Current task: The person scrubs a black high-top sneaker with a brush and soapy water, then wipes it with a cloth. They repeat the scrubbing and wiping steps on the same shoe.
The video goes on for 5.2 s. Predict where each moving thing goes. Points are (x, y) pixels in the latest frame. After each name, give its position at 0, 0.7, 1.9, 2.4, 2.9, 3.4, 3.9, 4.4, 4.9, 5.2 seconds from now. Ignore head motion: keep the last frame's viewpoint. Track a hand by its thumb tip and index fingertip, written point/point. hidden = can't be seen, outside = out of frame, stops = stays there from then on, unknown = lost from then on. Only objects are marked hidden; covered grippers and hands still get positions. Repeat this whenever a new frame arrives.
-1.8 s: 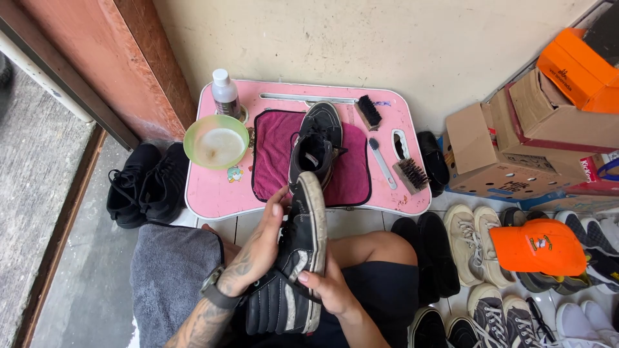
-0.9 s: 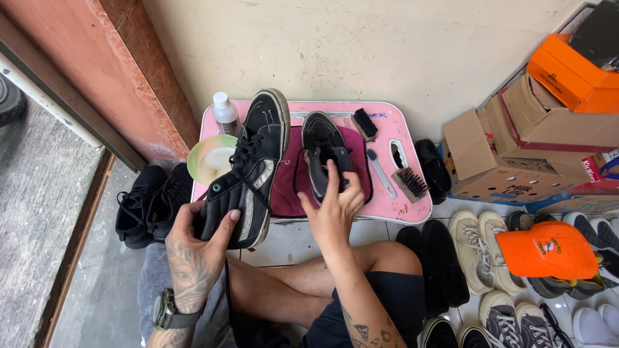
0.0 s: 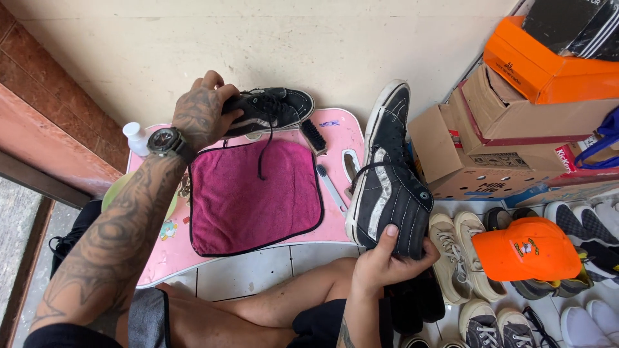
black high-top sneaker: (389, 179) (352, 175) (253, 296) (231, 325) (226, 273) (212, 261) (217, 261) (256, 258) (228, 263) (194, 277)
left hand: (241, 115)/(236, 98) (241, 125)/(227, 89) (282, 305)/(237, 238) (254, 315)/(246, 269) (247, 230)/(241, 202) (240, 231)/(243, 203) (225, 242)/(237, 219) (204, 229)/(217, 236) (242, 261)/(240, 265) (217, 259)/(235, 233)
right hand: (396, 230)/(415, 238) (371, 222)/(389, 214) (259, 275)/(278, 229) (275, 267)/(280, 232) (286, 261)/(283, 226) (268, 277)/(267, 241) (264, 280)/(266, 242) (286, 267)/(288, 240) (290, 224)/(299, 207) (279, 225)/(277, 218)

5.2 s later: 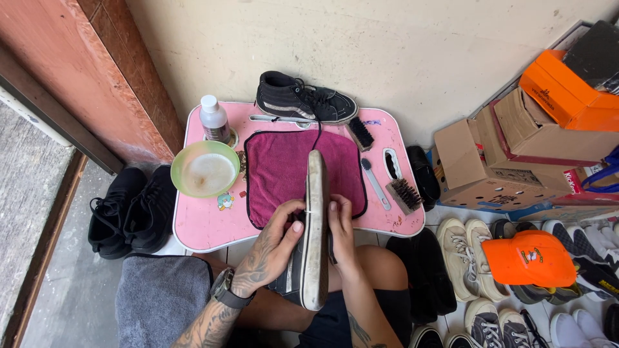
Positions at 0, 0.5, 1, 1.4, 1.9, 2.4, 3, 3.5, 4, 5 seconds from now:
black high-top sneaker: (309, 232) (317, 214) (304, 182) (306, 177) (303, 177) (296, 177) (290, 177) (290, 175) (298, 168) (299, 171)
wooden brush with black bristles: (359, 133) (359, 133) (359, 133) (359, 133) (361, 132) (357, 140) (343, 153) (331, 164) stops
left hand: (299, 225)/(307, 206) (295, 227)/(280, 231) (281, 203)/(282, 200) (297, 189)/(298, 197) (295, 196)/(296, 194) (294, 184)/(292, 184) (290, 187)/(293, 186) (283, 176)/(291, 185) (289, 188)/(278, 173) (289, 190)/(278, 174)
right hand: (335, 206)/(329, 199) (338, 194)/(329, 181) (340, 155)/(346, 158) (363, 143)/(380, 123) (356, 140)/(379, 127) (348, 150)/(361, 148) (305, 158)/(313, 140) (295, 191)/(310, 155) (291, 204)/(299, 169) (314, 212)/(313, 217)

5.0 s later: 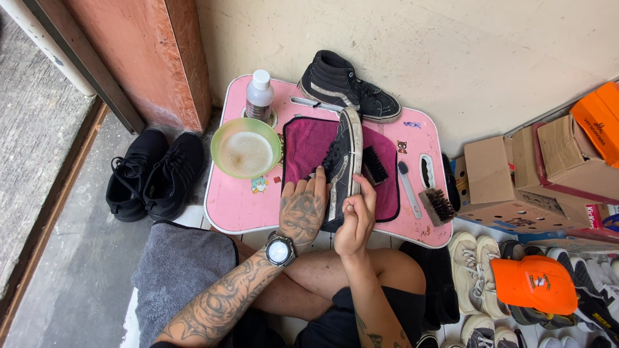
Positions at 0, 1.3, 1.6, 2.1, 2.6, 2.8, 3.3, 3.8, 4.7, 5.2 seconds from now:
black high-top sneaker: (341, 166) (341, 172) (338, 173) (337, 175) (337, 186) (333, 191) (343, 162) (345, 158) (340, 164) (338, 162)
wooden brush with black bristles: (373, 166) (373, 166) (373, 166) (396, 155) (327, 115) (302, 118) (250, 144) (252, 105) (347, 185) (317, 206)
left hand: (329, 184)/(321, 166) (341, 188)/(333, 187) (328, 188)/(331, 189) (333, 196)/(333, 191) (333, 195)/(334, 190) (334, 194)/(334, 192) (329, 196)/(332, 184) (321, 187)/(322, 181) (323, 178)/(333, 186) (315, 178)/(329, 188)
right hand: (350, 210)/(348, 216) (346, 198)/(350, 187) (386, 179)/(396, 167) (384, 165)/(407, 154) (326, 128)/(340, 107) (305, 120)/(311, 102) (245, 154)/(251, 139) (245, 110)/(260, 87) (327, 205)/(337, 171) (309, 236)/(299, 205)

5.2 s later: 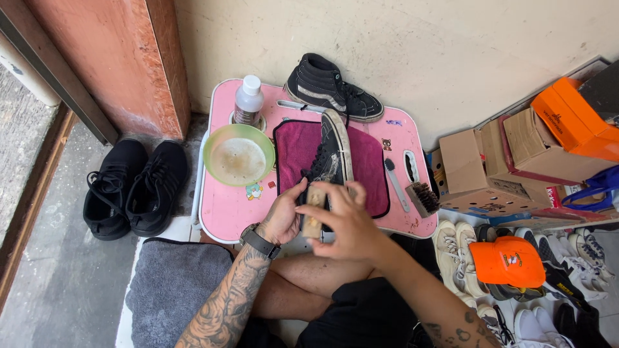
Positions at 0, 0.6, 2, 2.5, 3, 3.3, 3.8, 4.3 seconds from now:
black high-top sneaker: (329, 166) (332, 167) (332, 185) (332, 187) (328, 172) (329, 183) (333, 175) (330, 174)
wooden brush with black bristles: (314, 212) (314, 206) (351, 154) (334, 139) (317, 180) (344, 162) (343, 231) (336, 210)
right hand: (308, 242)/(297, 212) (302, 234)/(300, 198) (340, 177)/(337, 146) (326, 163)/(320, 134) (311, 206)/(304, 178) (338, 185)/(327, 152) (335, 256)/(324, 227) (324, 232)/(323, 203)

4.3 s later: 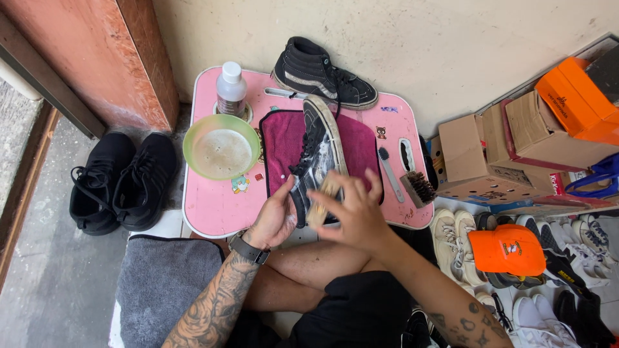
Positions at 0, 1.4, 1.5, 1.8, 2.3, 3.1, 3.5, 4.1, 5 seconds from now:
black high-top sneaker: (318, 162) (322, 146) (322, 153) (323, 151) (324, 166) (321, 168) (325, 167) (322, 177) (324, 168)
wooden brush with black bristles: (323, 200) (304, 173) (300, 196) (299, 185) (308, 242) (326, 225) (324, 236) (323, 138) (328, 239)
left hand: (293, 167)/(316, 177) (288, 174)/(306, 175) (289, 174)/(310, 177) (287, 174)/(305, 176) (305, 179)/(312, 190) (307, 174)/(320, 190) (304, 173)/(313, 190) (304, 179)/(317, 185) (305, 172)/(318, 187)
right hand: (312, 223)/(310, 193) (294, 198)/(290, 160) (294, 217)/(285, 180) (288, 208)/(285, 170) (297, 262)/(293, 229) (322, 243)/(310, 213) (317, 246)/(305, 213) (318, 166)/(315, 133) (324, 256)/(314, 232)

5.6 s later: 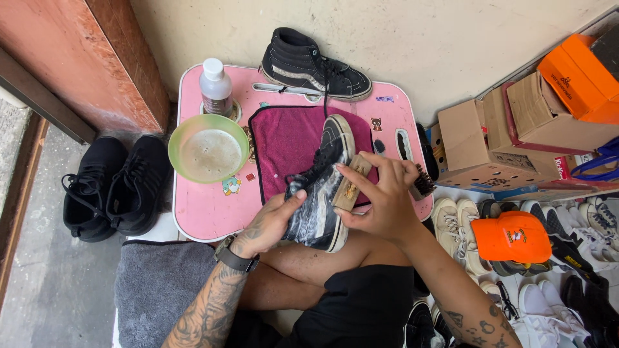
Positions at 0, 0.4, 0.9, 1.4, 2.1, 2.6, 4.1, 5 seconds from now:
wooden brush with black bristles: (351, 183) (348, 147) (336, 135) (302, 188) (351, 131) (350, 155) (331, 182) (306, 248)
left hand: (306, 193)/(313, 212) (316, 216)/(319, 217) (309, 213)/(317, 210) (302, 210)/(307, 207) (316, 210)/(324, 202) (314, 210)/(321, 210) (295, 178)/(332, 195) (305, 186)/(313, 195)
right hand: (336, 212)/(336, 166) (337, 170)/(339, 133) (329, 161)/(330, 126) (293, 214)/(290, 174) (340, 155)/(342, 121) (340, 181)/(337, 141) (313, 203)/(323, 169) (298, 280)/(291, 245)

